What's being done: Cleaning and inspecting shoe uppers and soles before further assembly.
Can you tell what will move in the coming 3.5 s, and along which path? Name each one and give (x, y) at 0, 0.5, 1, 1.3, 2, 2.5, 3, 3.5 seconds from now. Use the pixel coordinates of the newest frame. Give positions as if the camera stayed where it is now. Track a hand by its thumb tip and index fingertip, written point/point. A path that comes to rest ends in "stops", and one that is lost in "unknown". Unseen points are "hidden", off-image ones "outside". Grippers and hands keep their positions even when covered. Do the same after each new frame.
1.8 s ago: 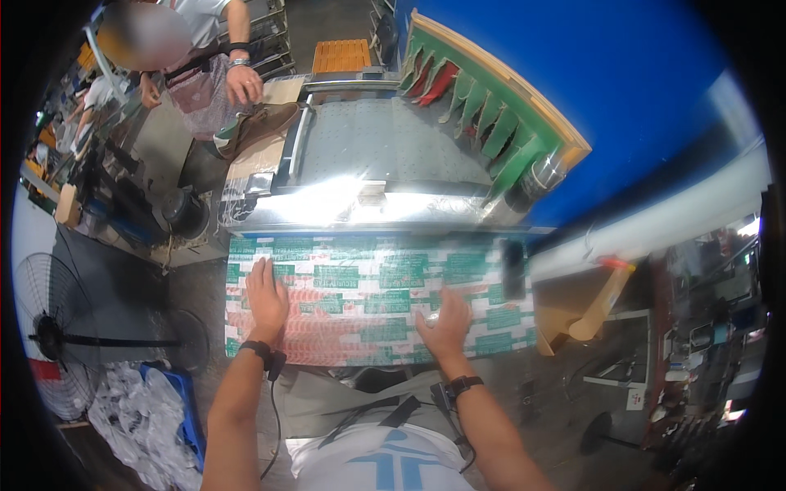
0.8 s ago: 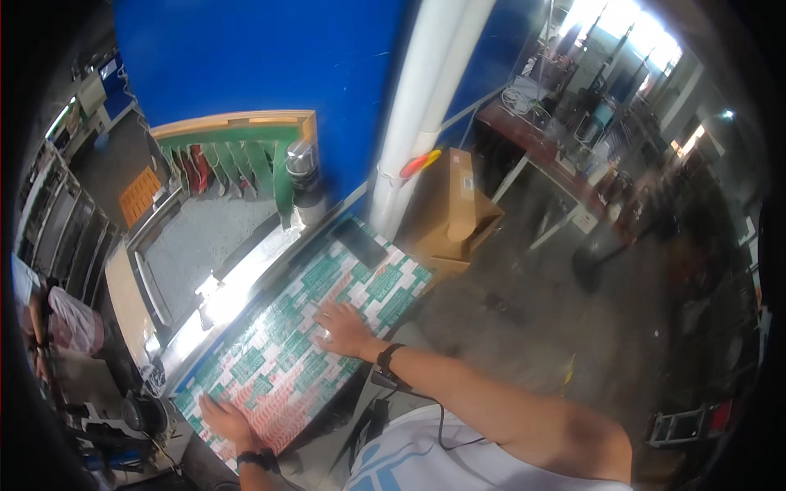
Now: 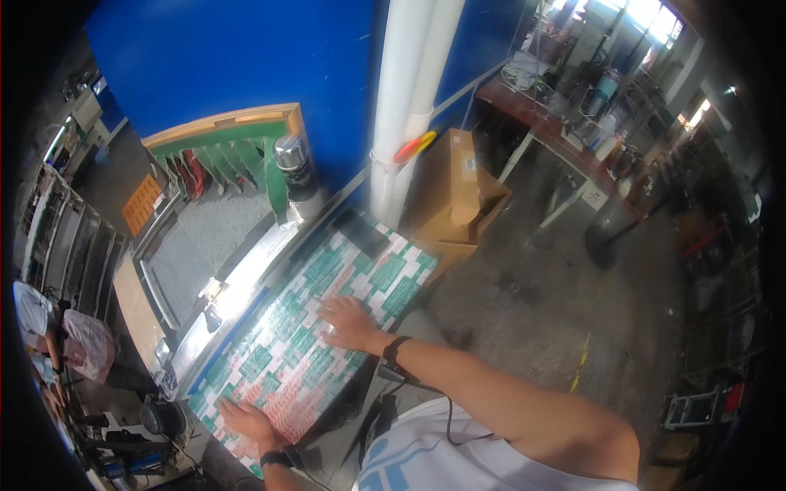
small shiny metal tool: (329, 328) (321, 335) (340, 315) stops
right hand: (324, 336)/(321, 314) (314, 341)/(311, 321) (336, 321)/(330, 304) stops

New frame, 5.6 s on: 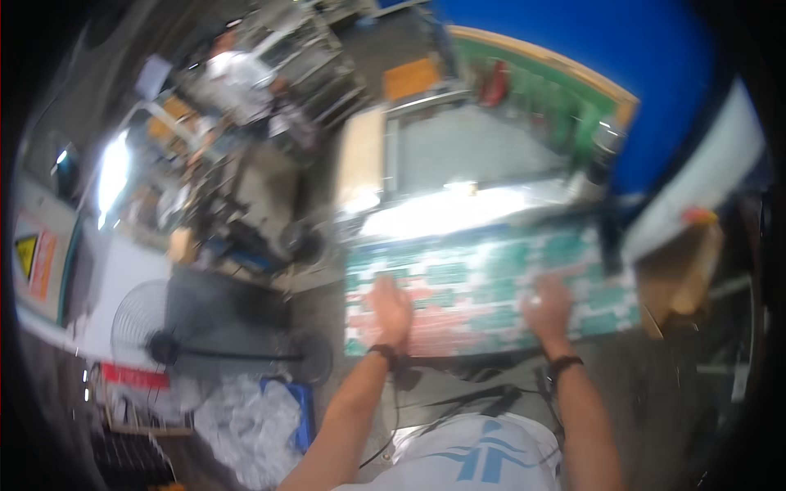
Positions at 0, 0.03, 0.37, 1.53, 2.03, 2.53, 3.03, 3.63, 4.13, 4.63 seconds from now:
small shiny metal tool: (534, 301) (529, 298) (522, 297) stops
left hand: (400, 294)/(388, 277) (397, 295)/(385, 278) (384, 298)/(370, 282) (384, 298)/(371, 281) (381, 298)/(369, 283) (384, 299)/(371, 283) (389, 302)/(373, 286) (393, 305)/(377, 289) stops

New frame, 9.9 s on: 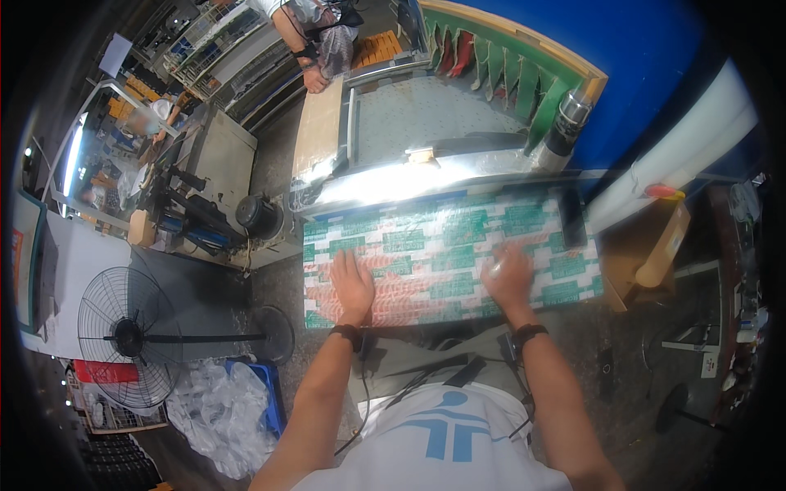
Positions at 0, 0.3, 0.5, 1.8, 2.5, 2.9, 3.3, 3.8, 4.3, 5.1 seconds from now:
small shiny metal tool: (496, 268) (496, 268) (496, 269) (510, 257) stops

